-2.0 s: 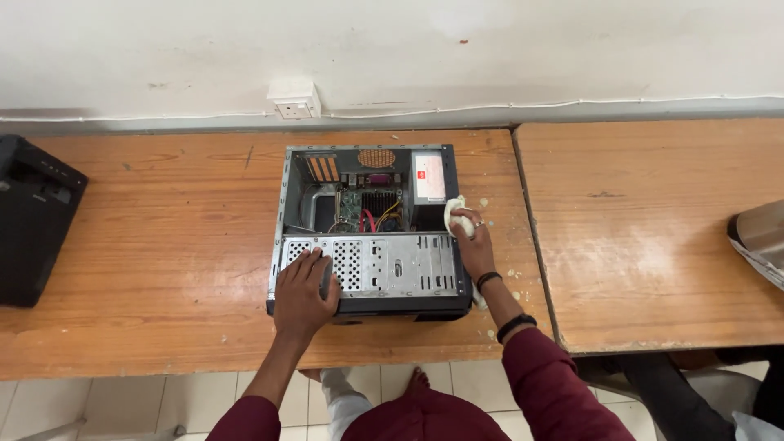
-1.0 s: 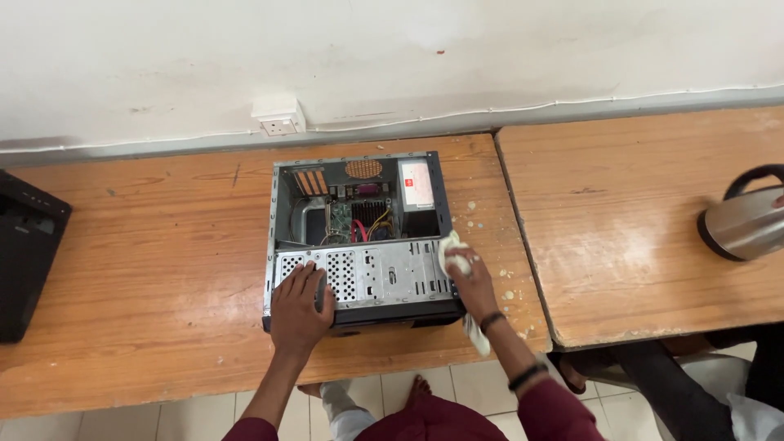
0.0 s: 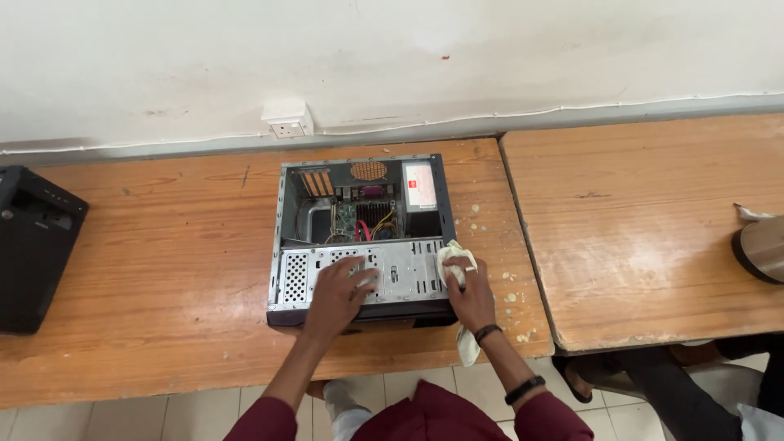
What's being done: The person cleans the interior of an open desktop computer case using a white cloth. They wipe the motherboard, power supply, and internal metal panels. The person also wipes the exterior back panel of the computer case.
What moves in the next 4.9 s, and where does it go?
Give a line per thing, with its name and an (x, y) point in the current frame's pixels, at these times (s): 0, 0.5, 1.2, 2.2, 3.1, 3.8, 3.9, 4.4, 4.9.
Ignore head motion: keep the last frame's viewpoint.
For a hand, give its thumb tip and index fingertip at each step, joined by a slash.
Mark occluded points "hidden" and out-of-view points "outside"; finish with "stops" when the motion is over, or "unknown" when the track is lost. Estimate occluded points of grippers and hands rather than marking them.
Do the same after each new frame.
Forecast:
white cloth: (454, 262) (444, 264) (441, 266) (436, 265) (362, 274) (401, 266) (362, 275) (422, 259) (442, 258)
left hand: (373, 287)/(376, 273) (388, 281)/(385, 280) (346, 256)/(345, 262) (298, 281)/(291, 258) (294, 269)/(292, 259) (307, 271)/(297, 263) (305, 271)/(295, 264) (307, 277)/(297, 268) (306, 278)/(297, 268)
right hand: (449, 273)/(448, 262) (438, 282)/(435, 269) (442, 283)/(435, 269) (392, 280)/(400, 252) (338, 299)/(342, 272) (380, 288)/(369, 272) (351, 312)/(333, 284) (411, 272)/(421, 246) (445, 276)/(441, 255)

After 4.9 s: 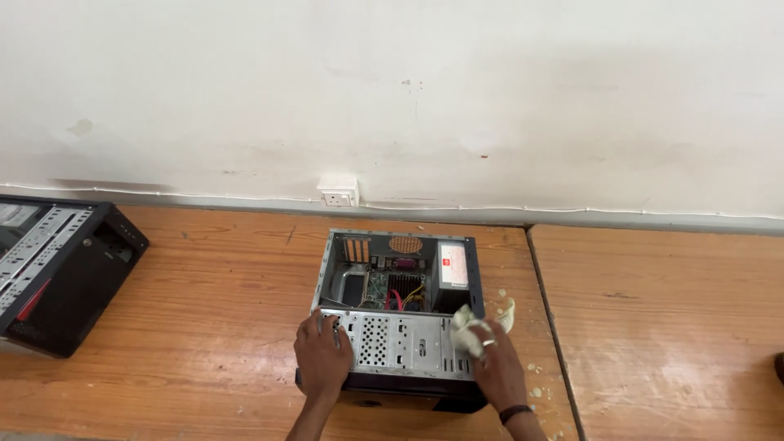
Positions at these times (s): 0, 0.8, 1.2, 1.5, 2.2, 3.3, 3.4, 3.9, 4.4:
white cloth: (473, 330) (467, 336) (468, 308) (474, 329) (479, 320) (486, 335) (471, 311) (478, 340) (471, 279)
left hand: (340, 330)/(333, 319) (348, 328)/(334, 310) (423, 351)/(402, 321) (441, 364)/(432, 331) (441, 363)/(430, 326) (438, 361)/(427, 327) stops
right hand: (474, 349)/(472, 327) (473, 350)/(476, 327) (470, 318)/(479, 298) (477, 338)/(484, 319) (479, 330)/(490, 312) (491, 344)/(489, 333) (476, 315)/(481, 302) (484, 346)/(491, 330) (474, 276)/(482, 264)

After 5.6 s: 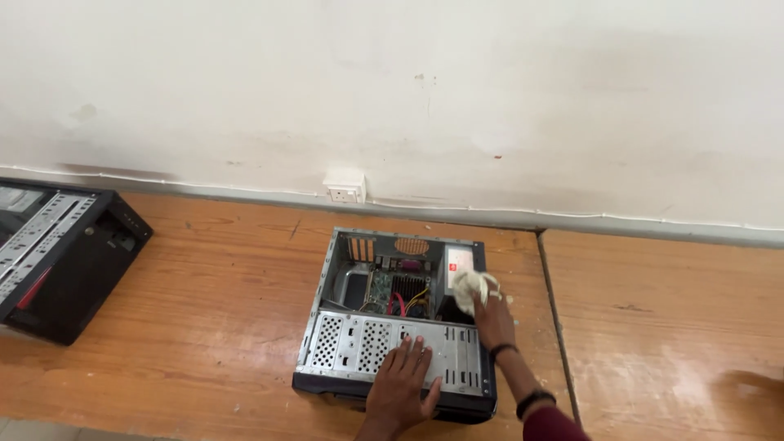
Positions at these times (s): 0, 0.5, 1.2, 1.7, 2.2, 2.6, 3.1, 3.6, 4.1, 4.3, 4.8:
white cloth: (472, 289) (473, 323) (474, 347) (466, 364) (461, 358) (456, 343) (460, 345) (447, 350) (443, 347) (419, 344) (421, 345)
left hand: (436, 379)/(426, 350) (435, 378)/(424, 348) (434, 381)/(423, 348) (434, 383)/(422, 350) (431, 380)/(421, 349) (379, 359)/(369, 332) stops
right hand: (475, 291)/(486, 277) (478, 327)/(486, 312) (479, 352)/(490, 334) (471, 385)/(477, 354) (462, 383)/(468, 350) (459, 357)/(470, 331) (443, 360)/(451, 329) (437, 372)/(439, 337) (432, 366)/(436, 335) (387, 372)/(394, 338) (405, 358)/(412, 346)

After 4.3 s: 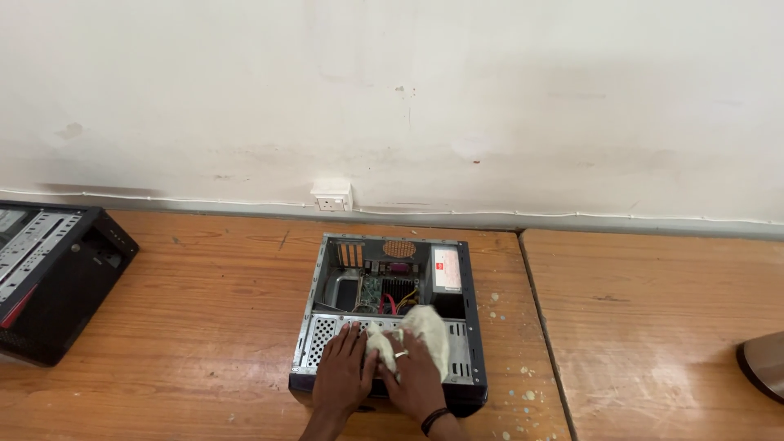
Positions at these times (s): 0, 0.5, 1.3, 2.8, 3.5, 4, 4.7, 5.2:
white cloth: (410, 336) (413, 337) (400, 329) (416, 329) (415, 332) (374, 323) (354, 324) (349, 328)
left hand: (373, 353)/(363, 332) (377, 353)/(364, 330) (411, 355)/(402, 325) (420, 363)/(419, 341) (425, 361)/(420, 340) (390, 351)/(379, 329) (369, 352)/(363, 328) (356, 352)/(358, 329)
right hand: (381, 364)/(387, 332) (398, 350)/(404, 340) (423, 328)/(407, 310) (447, 347)/(443, 326) stops

